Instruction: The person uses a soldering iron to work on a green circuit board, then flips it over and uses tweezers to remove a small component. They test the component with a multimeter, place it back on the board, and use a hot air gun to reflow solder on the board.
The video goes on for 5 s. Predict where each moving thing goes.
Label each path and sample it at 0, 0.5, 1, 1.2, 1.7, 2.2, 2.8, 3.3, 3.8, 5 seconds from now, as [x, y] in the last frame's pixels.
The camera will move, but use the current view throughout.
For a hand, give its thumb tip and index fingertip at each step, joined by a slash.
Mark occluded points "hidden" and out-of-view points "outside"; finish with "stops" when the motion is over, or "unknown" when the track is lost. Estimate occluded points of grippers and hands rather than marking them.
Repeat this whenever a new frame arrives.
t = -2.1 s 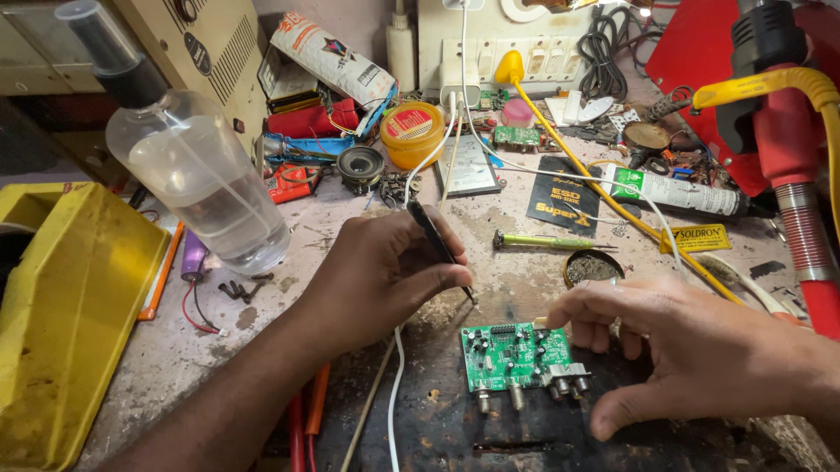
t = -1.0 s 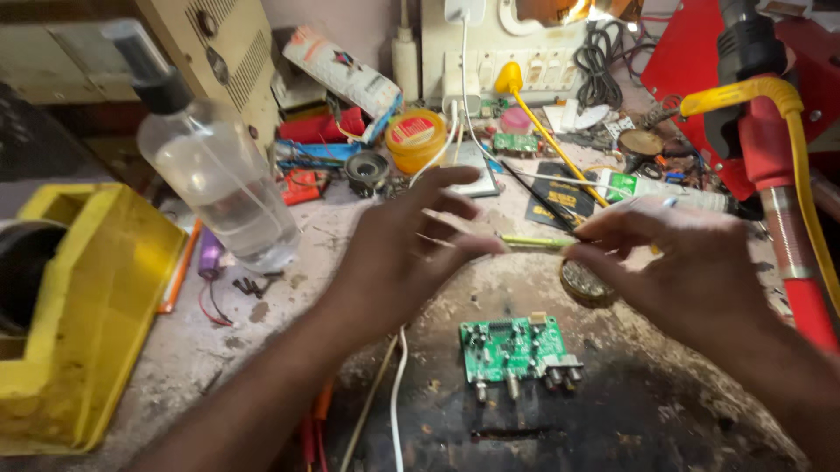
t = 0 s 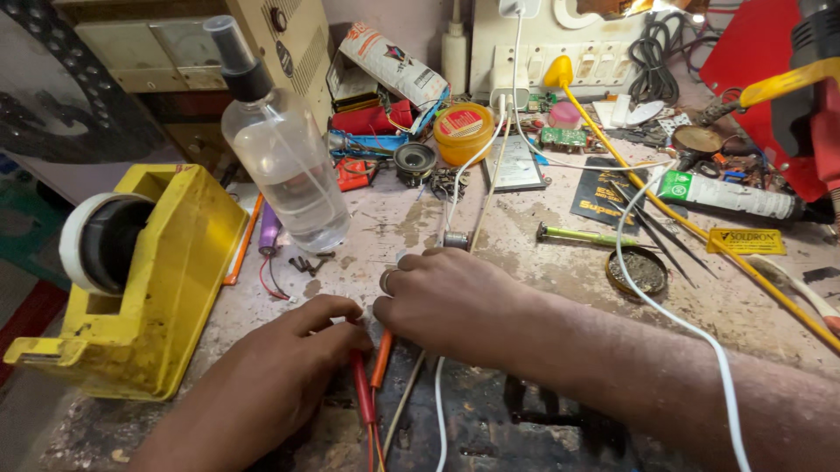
red test probe: [361, 383] [395, 270] [461, 242] [455, 237] [454, 239] stops
orange test probe: [386, 347] [649, 221] [617, 257] [607, 246] [601, 243] [600, 244] [594, 246] [598, 250] stops
left hand: [327, 373]/[361, 346] [443, 281]/[438, 262] [479, 279]/[474, 269] stops
right hand: [407, 324]/[397, 309] [589, 225]/[594, 217] [585, 290]/[576, 274] [584, 290]/[571, 274] [584, 286]/[579, 268] [579, 288]/[577, 271] [569, 286]/[569, 277] [570, 289]/[573, 277] [566, 292]/[572, 282] [565, 290]/[567, 280]

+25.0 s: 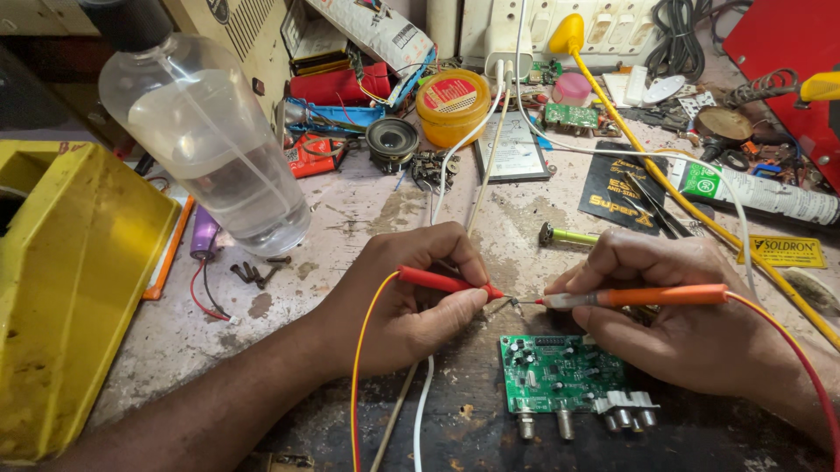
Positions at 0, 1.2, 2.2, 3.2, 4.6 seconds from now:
red test probe: [446, 283] [446, 285] [328, 290] [392, 202] [351, 235]
orange test probe: [635, 296] [635, 296] [354, 272] [304, 297] [338, 234]
tiny electronic component: [514, 302] [514, 302] hidden hidden [558, 285]
left hand: [477, 303]/[467, 288] [476, 303]/[469, 289] [374, 258]/[383, 218] [334, 229]/[339, 214] [554, 279]/[552, 281]
right hand: [583, 318]/[587, 303] [584, 317]/[586, 299] [535, 298]/[518, 282] [575, 259]/[581, 255] [580, 287]/[590, 259]

